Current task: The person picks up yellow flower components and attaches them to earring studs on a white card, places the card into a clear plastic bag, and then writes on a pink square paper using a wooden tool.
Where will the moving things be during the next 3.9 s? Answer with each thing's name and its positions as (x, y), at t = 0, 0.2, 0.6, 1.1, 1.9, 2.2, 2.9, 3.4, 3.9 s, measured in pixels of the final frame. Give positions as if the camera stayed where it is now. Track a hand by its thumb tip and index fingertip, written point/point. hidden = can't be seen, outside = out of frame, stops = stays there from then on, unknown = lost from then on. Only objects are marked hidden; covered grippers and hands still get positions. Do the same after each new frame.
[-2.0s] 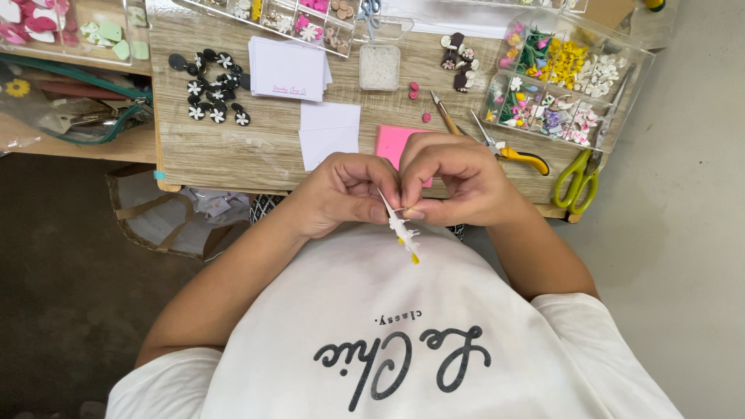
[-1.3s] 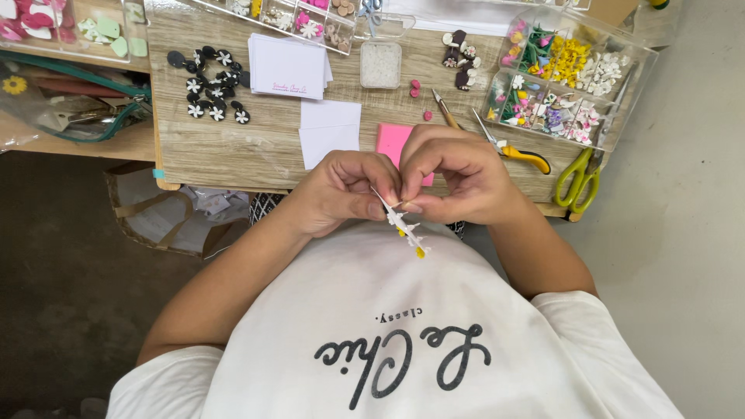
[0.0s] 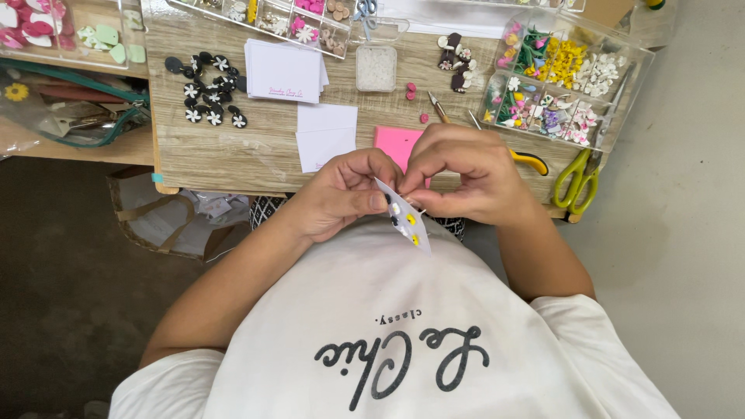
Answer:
white card with flower earrings: (403, 215) (404, 217) (405, 212) (403, 212) (407, 211) (412, 215) (387, 185) (328, 157) (297, 194)
left hand: (387, 204)/(391, 188) (387, 204)/(390, 189) (389, 198)/(392, 184) (387, 196)/(388, 181) (385, 197)/(382, 181) (395, 195)/(393, 179) (363, 174)/(364, 161) (308, 167)/(301, 156) (291, 193)/(301, 154)
right hand: (398, 196)/(406, 190) (402, 198)/(406, 190) (399, 193)/(407, 187) (395, 191)/(404, 185) (400, 189)/(403, 180) (403, 195)/(405, 185) (465, 144)/(412, 130) (358, 160)/(357, 135) (319, 171)/(308, 160)

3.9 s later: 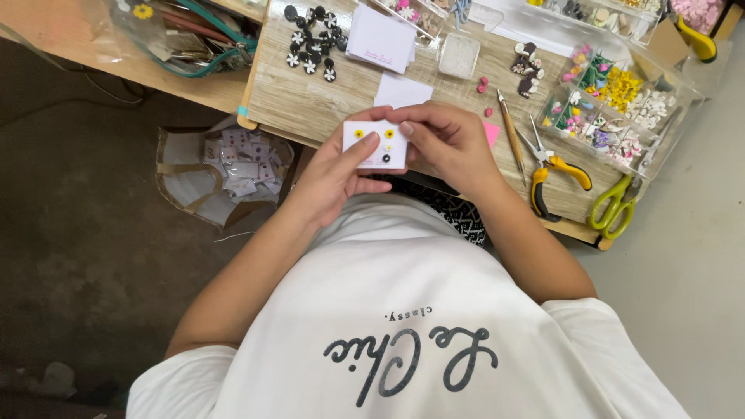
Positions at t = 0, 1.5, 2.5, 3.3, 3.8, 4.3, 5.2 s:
white card with flower earrings: (375, 144) (424, 29) (428, 44) (400, 33) (382, 0) (427, 106) (466, 127)
small clear plastic bag: hidden hidden (466, 48) (465, 54) (462, 6) (471, 85) (441, 25)
left hand: (377, 136)/(385, 112) (437, 9)/(443, 3) (442, 16)/(456, 21) (415, 8)/(425, 18) outside (440, 77)/(455, 90) (447, 58)/(446, 11)
right hand: (402, 126)/(393, 115) outside (478, 57)/(470, 60) (511, 87)/(516, 85) (527, 83)/(533, 87) (493, 115)/(495, 113) (490, 132)/(497, 127)

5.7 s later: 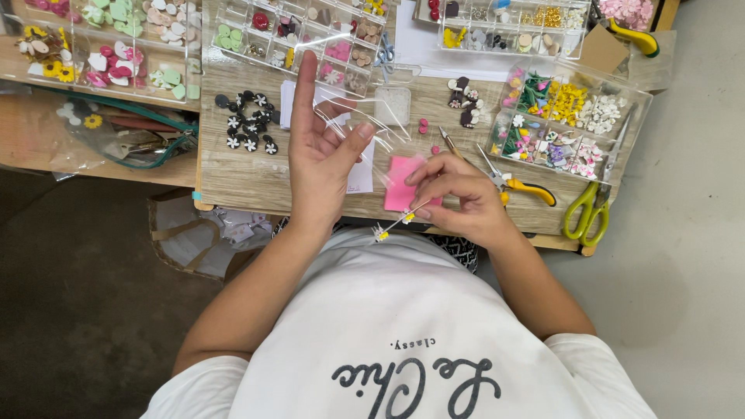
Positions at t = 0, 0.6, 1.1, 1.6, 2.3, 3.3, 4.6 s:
white card with flower earrings: (403, 218) (436, 188) (409, 192) (423, 186) (471, 127) (432, 152) (440, 152)
small clear plastic bag: (367, 130) (368, 121) (344, 180) (373, 164) (353, 140) (369, 146) (360, 147)
left hand: (372, 125)/(306, 61) (361, 139)/(314, 80) (371, 167)/(364, 109) (342, 142)/(410, 128) (369, 131)/(370, 127) (386, 133)/(380, 129) (392, 143)/(386, 144)
right hand: (415, 211)/(415, 204) (454, 184)/(450, 181) (434, 185)/(442, 179) (451, 180)/(464, 174) (492, 144)/(501, 140) (453, 171)/(463, 160) (467, 160)/(474, 153)

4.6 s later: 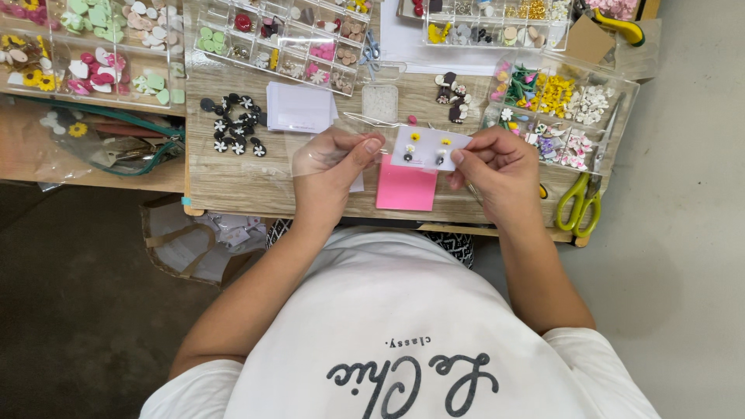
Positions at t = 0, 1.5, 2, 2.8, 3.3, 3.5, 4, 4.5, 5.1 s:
white card with flower earrings: (428, 149) (404, 164) (404, 163) (399, 183) (388, 167) (384, 167) (382, 169) (355, 180) (323, 176)
small clear plastic bag: (347, 147) (386, 161) (388, 162) (383, 183) (384, 166) (381, 166) (380, 169) (359, 180) (357, 181)
left hand: (378, 142)/(373, 143) (369, 138)/(395, 147) (382, 154)/(409, 136) (370, 200)/(382, 137) (395, 184)/(382, 133) (392, 185)/(376, 136) (395, 189)/(373, 139) (370, 199)/(349, 150) (359, 190)/(347, 143)
right hand: (455, 155)/(462, 149) (433, 178)/(431, 174) (433, 169)/(430, 171) (434, 193)/(431, 188) (420, 169)/(428, 165) (417, 181)/(430, 169) (433, 170)/(433, 165) (398, 190)/(401, 180) (403, 191)/(374, 185)

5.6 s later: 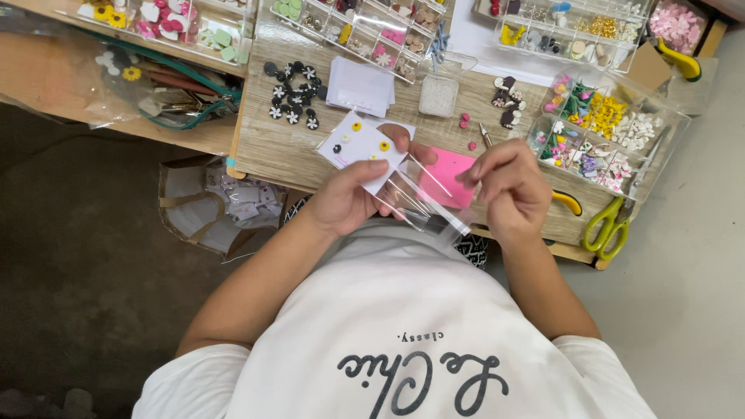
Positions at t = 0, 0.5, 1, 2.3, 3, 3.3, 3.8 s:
white card with flower earrings: (362, 151) (390, 169) (350, 185) (374, 213) (453, 226) (528, 259) (575, 256)
small clear plastic bag: (393, 180) (427, 163) (369, 178) (386, 190) (473, 206) (550, 248) (592, 246)
left hand: (386, 163)/(401, 147) (335, 149)/(386, 181) (381, 189)/(368, 145) (398, 166)/(407, 151) (481, 182)/(496, 175) (572, 221)/(585, 217) (610, 229)/(618, 224)
right hand: (493, 183)/(480, 199) (438, 168)/(434, 163) (380, 191)/(386, 183) (414, 149)/(409, 145) (560, 169)/(549, 164) (657, 252)/(648, 246) (636, 279)/(639, 266)

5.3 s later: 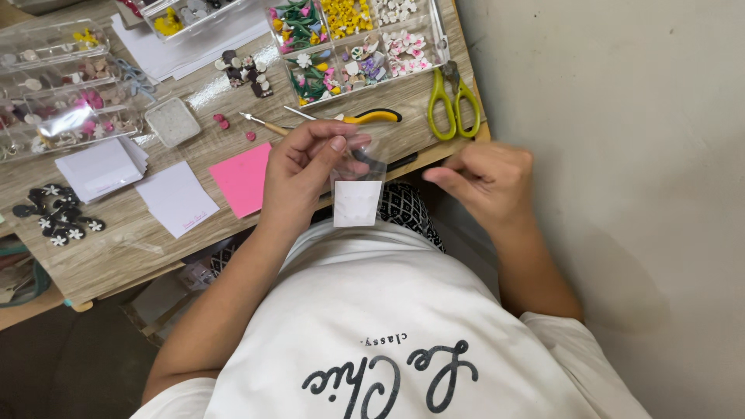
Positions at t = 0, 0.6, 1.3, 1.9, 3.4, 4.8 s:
white card with flower earrings: (356, 203) (353, 214) (352, 195) (330, 180) (341, 169) (279, 146)
small clear plastic bag: (359, 180) (355, 195) (350, 180) (328, 164) (338, 156) (280, 149)
left hand: (340, 139)/(349, 127) (338, 154)/(349, 145) (340, 158)/(339, 137) (306, 143)/(310, 124) (318, 139)/(316, 118) (259, 139)/(291, 98)
right hand: (428, 170)/(441, 176) (409, 180)/(417, 122) (366, 162)/(366, 151) (368, 134)/(359, 126) (347, 132)/(345, 119) (312, 137)/(319, 140)

